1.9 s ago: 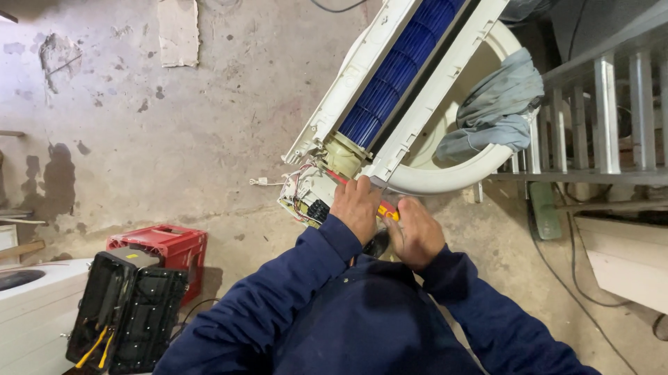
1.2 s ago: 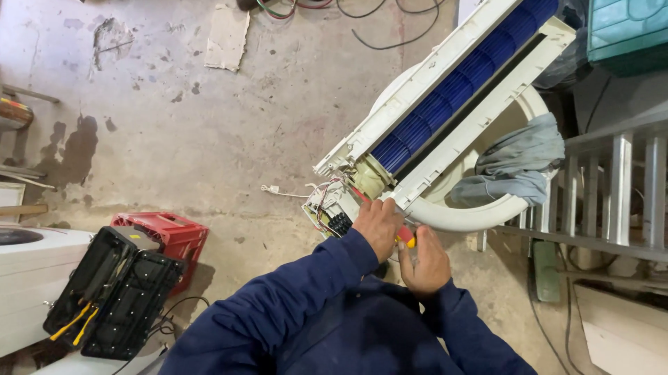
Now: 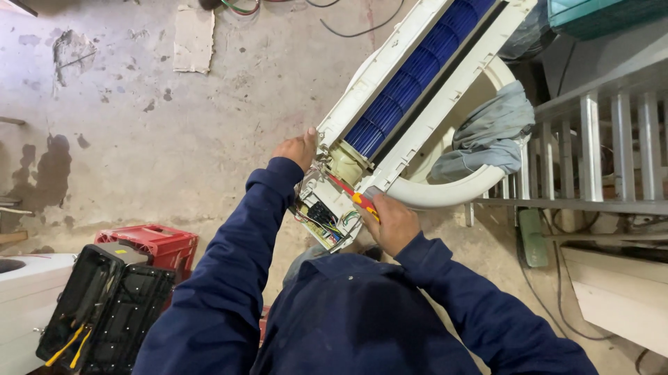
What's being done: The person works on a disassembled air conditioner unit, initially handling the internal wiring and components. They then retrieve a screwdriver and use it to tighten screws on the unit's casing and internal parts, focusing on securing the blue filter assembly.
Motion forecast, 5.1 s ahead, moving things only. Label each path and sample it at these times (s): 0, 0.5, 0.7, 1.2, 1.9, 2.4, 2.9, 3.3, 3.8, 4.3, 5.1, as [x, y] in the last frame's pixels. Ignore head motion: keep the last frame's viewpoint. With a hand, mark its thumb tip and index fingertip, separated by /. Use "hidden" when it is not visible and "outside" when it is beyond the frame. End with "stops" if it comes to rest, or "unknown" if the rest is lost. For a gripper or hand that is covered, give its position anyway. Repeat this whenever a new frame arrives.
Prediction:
red and yellow screwdriver: [357, 198] [392, 226] [427, 246] [448, 258] [451, 250] [457, 234] [447, 197] [413, 184] [410, 184] [410, 183] [411, 190]
white air conditioner housing: [402, 94] [403, 107] [412, 109] [412, 109] [412, 109] [412, 109] [407, 110] [398, 110] stops
left hand: [313, 130]/[310, 148] [289, 154]/[298, 144] [325, 176]/[335, 162] [365, 184]/[375, 185] [373, 204]/[376, 207] [391, 216]/[392, 217] [341, 149]/[314, 118] [337, 159]/[315, 122] [336, 159]/[318, 123] [335, 158]/[319, 122] [335, 153]/[320, 122]
right hand: [364, 208]/[375, 202] [404, 237]/[412, 236] [446, 260]/[445, 255] [472, 277]/[473, 266] [467, 267]/[479, 261] [506, 241]/[514, 219] [484, 200]/[494, 184] [427, 190]/[438, 176] [425, 193]/[437, 179] [424, 193]/[436, 181] [416, 198]/[434, 187]

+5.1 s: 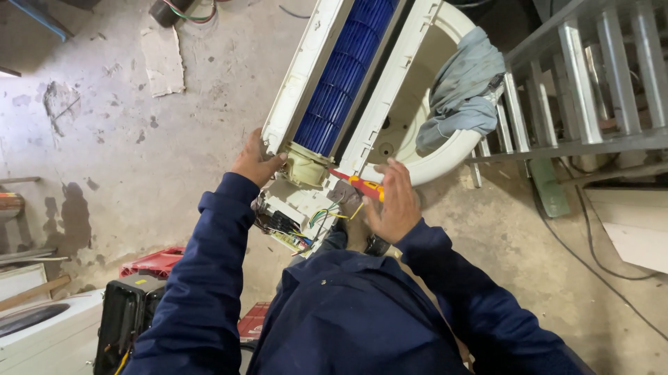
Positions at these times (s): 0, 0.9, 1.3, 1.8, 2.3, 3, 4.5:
white air conditioner housing: [339, 92] [343, 82] [351, 69] [349, 71] stops
right hand: [364, 190]/[381, 174] [370, 183]/[382, 177] [375, 182]/[390, 174] [368, 192]/[376, 177] [366, 201]/[371, 180] [371, 189]/[383, 175] [371, 181]/[370, 183]

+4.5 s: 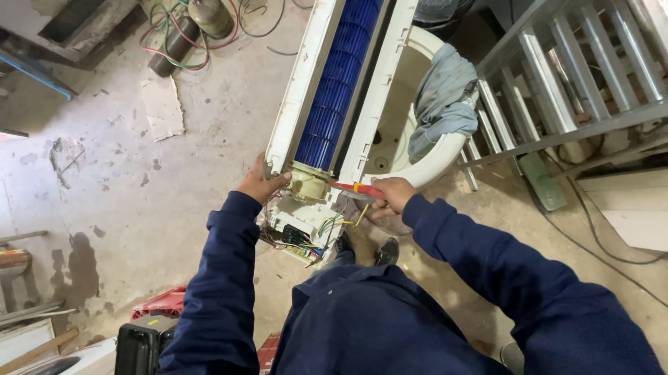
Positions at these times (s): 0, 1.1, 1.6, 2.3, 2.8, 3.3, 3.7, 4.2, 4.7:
red and yellow screwdriver: [357, 189] [356, 194] [382, 198] [323, 215] [310, 166] [289, 142] [288, 143] [291, 138] [295, 143]
white air conditioner housing: [336, 94] [334, 99] [332, 97] [320, 96] [340, 62] [345, 58] stops
blue cylindrical fan roller: [338, 80] [338, 80] [338, 80] [324, 62] [345, 41] [349, 27] [348, 28] [349, 26] [352, 23]
left hand: [290, 177]/[270, 152] [288, 181]/[272, 154] [279, 163]/[267, 130] [304, 141]/[326, 129] [313, 135]/[341, 137] [303, 127]/[331, 140] [311, 134]/[329, 144] [304, 135]/[333, 143] [301, 131]/[333, 139]
right hand: [371, 189]/[370, 192] [361, 202]/[373, 191] [388, 212]/[402, 195] [328, 235]/[344, 236] [315, 180]/[336, 190] [279, 151]/[283, 165] [277, 151]/[275, 166] [280, 143]/[280, 158] [286, 145]/[289, 162]

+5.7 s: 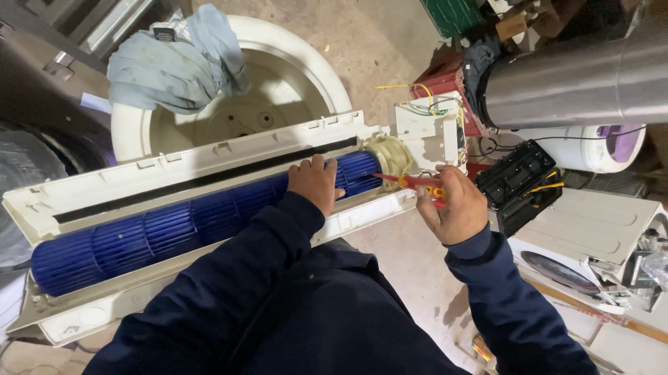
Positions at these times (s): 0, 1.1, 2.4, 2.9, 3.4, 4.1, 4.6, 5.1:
red and yellow screwdriver: [405, 181] [394, 183] [406, 169] hidden hidden [388, 184] [379, 186] [390, 180]
white air conditioner housing: [224, 210] [224, 212] [256, 214] [260, 212] [254, 211] [225, 227] stops
blue cylindrical fan roller: [209, 219] [209, 217] [242, 227] [246, 223] [239, 220] [209, 236] stops
left hand: [343, 193]/[329, 162] [344, 194]/[330, 162] [209, 246]/[178, 220] [217, 250]/[191, 217] [213, 249]/[189, 217] [207, 253]/[187, 219] stops
right hand: [419, 188]/[437, 178] [412, 200]/[413, 179] [426, 175]/[430, 154] unknown

